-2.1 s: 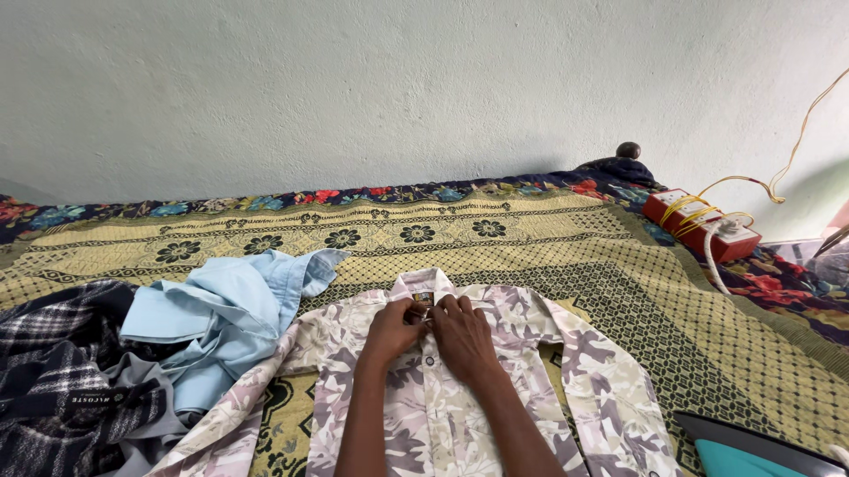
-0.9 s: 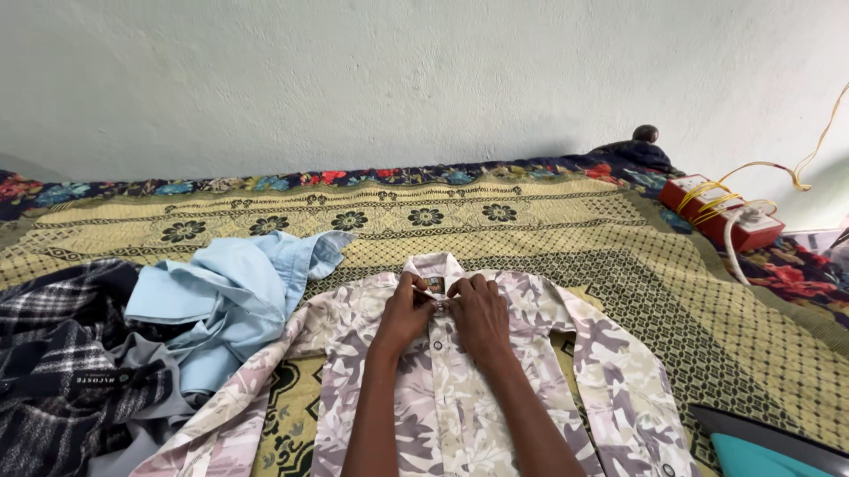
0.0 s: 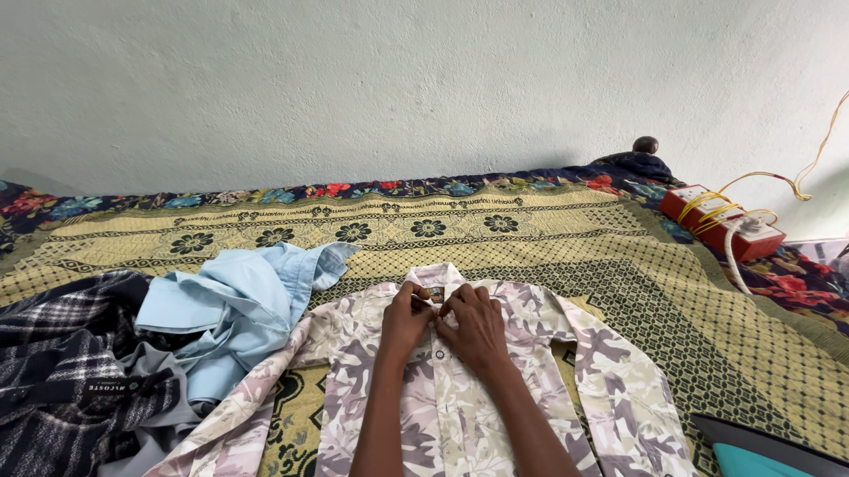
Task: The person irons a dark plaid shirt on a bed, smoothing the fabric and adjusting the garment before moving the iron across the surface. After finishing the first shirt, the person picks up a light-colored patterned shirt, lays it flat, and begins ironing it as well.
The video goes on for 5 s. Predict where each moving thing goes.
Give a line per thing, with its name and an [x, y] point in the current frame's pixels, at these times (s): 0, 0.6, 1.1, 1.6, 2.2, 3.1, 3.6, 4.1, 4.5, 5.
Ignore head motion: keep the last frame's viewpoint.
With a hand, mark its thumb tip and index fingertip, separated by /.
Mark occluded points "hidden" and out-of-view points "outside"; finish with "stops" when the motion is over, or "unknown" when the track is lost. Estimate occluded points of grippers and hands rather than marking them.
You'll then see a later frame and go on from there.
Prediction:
light camouflage-patterned shirt: [447, 408] [441, 403] [440, 392] [438, 380] [439, 382] [441, 387] [438, 385] [440, 381] [440, 392] [440, 392]
left hand: [433, 310]/[424, 299] [353, 312]/[350, 299] [388, 291]/[378, 279] [388, 273]/[381, 272] [398, 283]/[394, 278] [409, 272]/[414, 258] [389, 262]/[383, 252] [336, 295]/[330, 290] [376, 301]/[376, 297] [400, 411]/[407, 369]
right hand: [437, 324]/[446, 316] [461, 305]/[466, 301] [475, 299]/[475, 297] [479, 289]/[486, 283] [487, 274]/[494, 266] [449, 266]/[440, 233] [443, 269]/[441, 243] [491, 291]/[488, 284] [472, 292]/[484, 282] [481, 368]/[492, 330]

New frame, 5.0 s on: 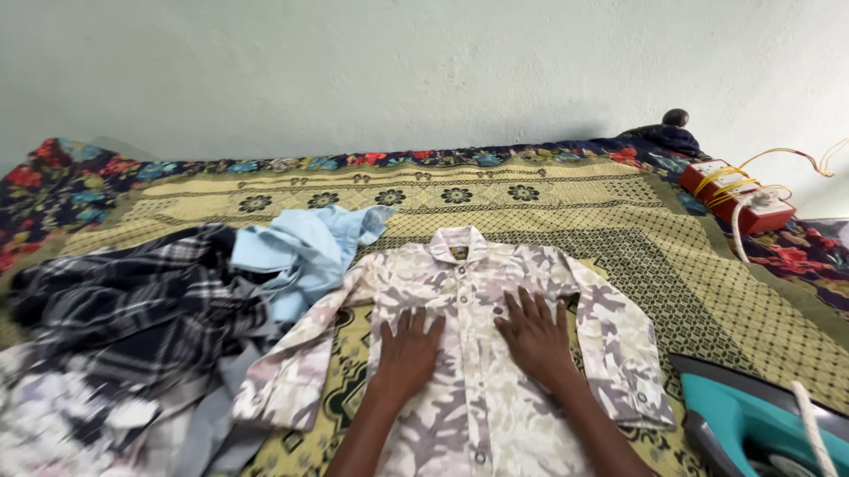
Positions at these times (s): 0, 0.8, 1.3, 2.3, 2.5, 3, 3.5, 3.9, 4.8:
teal corded iron: [776, 427] [776, 427] [789, 423] [542, 457] [522, 412] [531, 428] [505, 367] [539, 425] [531, 438]
left hand: [432, 349]/[438, 318] outside/[464, 472] outside outside outside outside outside outside [354, 453]/[344, 442]
right hand: [499, 320]/[510, 291] outside [790, 462]/[808, 453] [518, 449]/[524, 380] [502, 392]/[506, 339] [520, 413]/[507, 351] [501, 350]/[487, 303] [542, 409]/[524, 352] [484, 436]/[502, 353]

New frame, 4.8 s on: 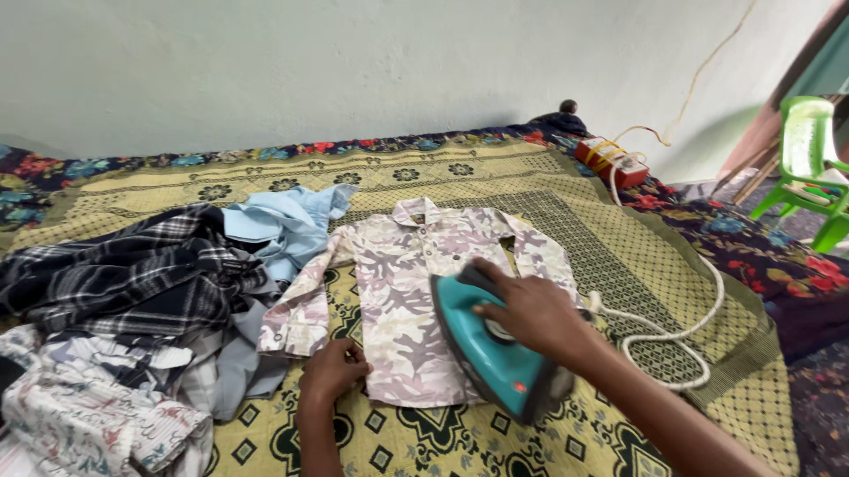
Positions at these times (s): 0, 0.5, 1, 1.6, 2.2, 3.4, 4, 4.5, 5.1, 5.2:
teal corded iron: [496, 342] [390, 300] [389, 341] [380, 311] [383, 339] [385, 266] [389, 272] [393, 275] [388, 321] [382, 313]
left hand: [369, 368]/[358, 364] [359, 359]/[348, 347] [328, 319]/[336, 326] [301, 325]/[314, 320] [295, 323]/[316, 304] [349, 309]/[327, 289] [364, 334]/[360, 308] [359, 330]/[356, 308] [325, 309]/[318, 289] [323, 310]/[316, 291]
right hand: [476, 313]/[479, 263] [379, 268]/[383, 250] [376, 304]/[382, 273] [369, 277]/[371, 253] [378, 299]/[375, 276] [381, 229]/[383, 222] [387, 235]/[390, 219] [389, 240]/[391, 224] [373, 285]/[380, 265] [372, 276]/[375, 257]

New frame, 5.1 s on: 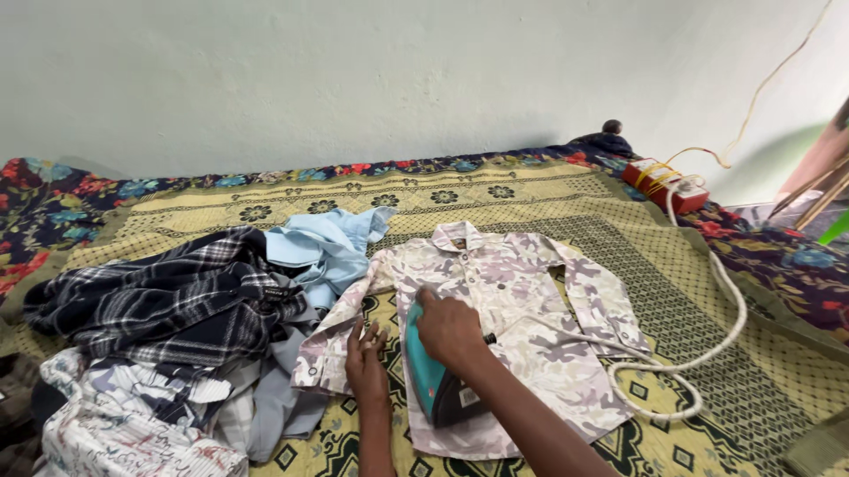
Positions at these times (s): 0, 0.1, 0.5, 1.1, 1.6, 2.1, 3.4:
teal corded iron: [438, 360] [431, 351] [429, 352] [441, 385] [475, 319] [562, 361] [587, 388]
left hand: [367, 342]/[360, 319] [365, 343]/[358, 322] [337, 348]/[350, 326] [326, 364]/[349, 328] [374, 345]/[355, 325] [513, 396]/[486, 361] [475, 362]/[461, 346]
right hand: [421, 319]/[426, 296] [419, 308]/[421, 287] [417, 311]/[420, 282] [434, 333]/[432, 310] [455, 280]/[457, 260] [535, 326]/[549, 296] [589, 370]/[551, 321]

